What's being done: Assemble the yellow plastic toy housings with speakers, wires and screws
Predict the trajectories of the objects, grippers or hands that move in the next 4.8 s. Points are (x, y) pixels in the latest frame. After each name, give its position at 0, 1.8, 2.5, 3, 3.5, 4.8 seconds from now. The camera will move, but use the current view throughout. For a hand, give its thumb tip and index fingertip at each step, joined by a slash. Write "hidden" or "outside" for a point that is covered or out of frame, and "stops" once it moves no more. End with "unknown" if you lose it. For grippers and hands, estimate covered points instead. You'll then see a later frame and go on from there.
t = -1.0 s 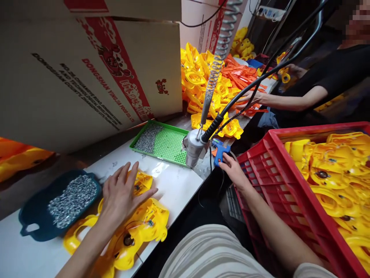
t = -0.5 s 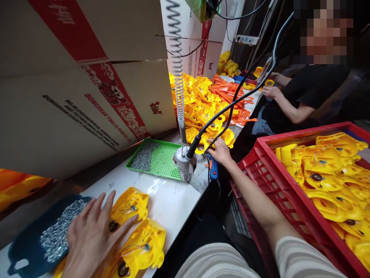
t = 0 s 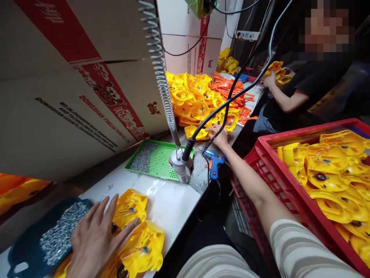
yellow toy housing: (136, 255) (136, 255) (136, 255) (136, 255) (128, 276) outside
left hand: (130, 217)/(115, 197) (113, 237)/(97, 211) unknown
right hand: (210, 134)/(205, 131) (217, 140)/(217, 131) (218, 138)/(215, 127) (223, 159)/(219, 151) (119, 261)/(120, 255) (149, 240)/(151, 236)

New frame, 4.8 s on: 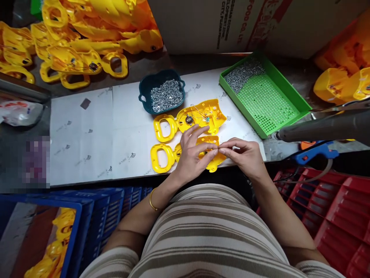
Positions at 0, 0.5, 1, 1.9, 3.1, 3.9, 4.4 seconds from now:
yellow toy housing: (188, 154) (189, 157) (189, 157) (189, 167) (188, 153) stops
left hand: (215, 150)/(216, 149) (217, 152)/(216, 153) (217, 152)/(215, 154) (213, 167)/(209, 158) (188, 131)/(191, 128) (219, 109)/(219, 109) (217, 113)/(215, 114)
right hand: (219, 150)/(218, 148) (227, 153)/(222, 143) (226, 155)/(220, 144) (213, 165)/(209, 158) (201, 99)/(195, 96) (222, 103)/(222, 101) (232, 108)/(228, 103)

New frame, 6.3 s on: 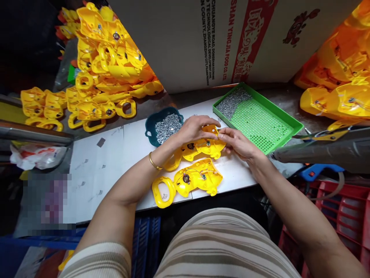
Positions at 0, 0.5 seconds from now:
left hand: (219, 138)/(219, 127) (212, 143)/(217, 112)
right hand: (216, 136)/(217, 137) (223, 132)/(219, 129)

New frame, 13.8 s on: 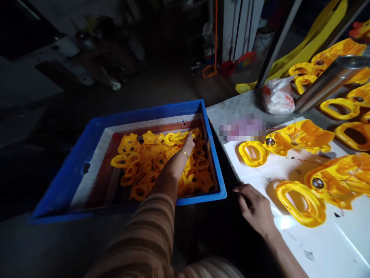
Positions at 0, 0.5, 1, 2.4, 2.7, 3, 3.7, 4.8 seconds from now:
yellow toy housing: hidden (201, 106) outside outside outside outside stops
right hand: (242, 195)/(235, 193) (247, 202)/(237, 195) outside unknown

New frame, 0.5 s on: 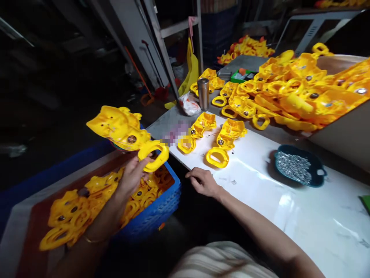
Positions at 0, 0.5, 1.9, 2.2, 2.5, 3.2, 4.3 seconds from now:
yellow toy housing: (126, 135) (334, 231) outside outside outside outside outside
yellow toy housing: (131, 131) (327, 218) (316, 221) (311, 217) stops
left hand: (150, 158)/(151, 157) (310, 258)/(307, 245) (337, 261)/(327, 246) (354, 276)/(347, 266) outside/(339, 267) outside (361, 252)/(361, 235)
right hand: (192, 179)/(186, 179) (326, 264)/(329, 249) (367, 260)/(357, 245) outside/(359, 249) (368, 264)/(351, 247) outside outside

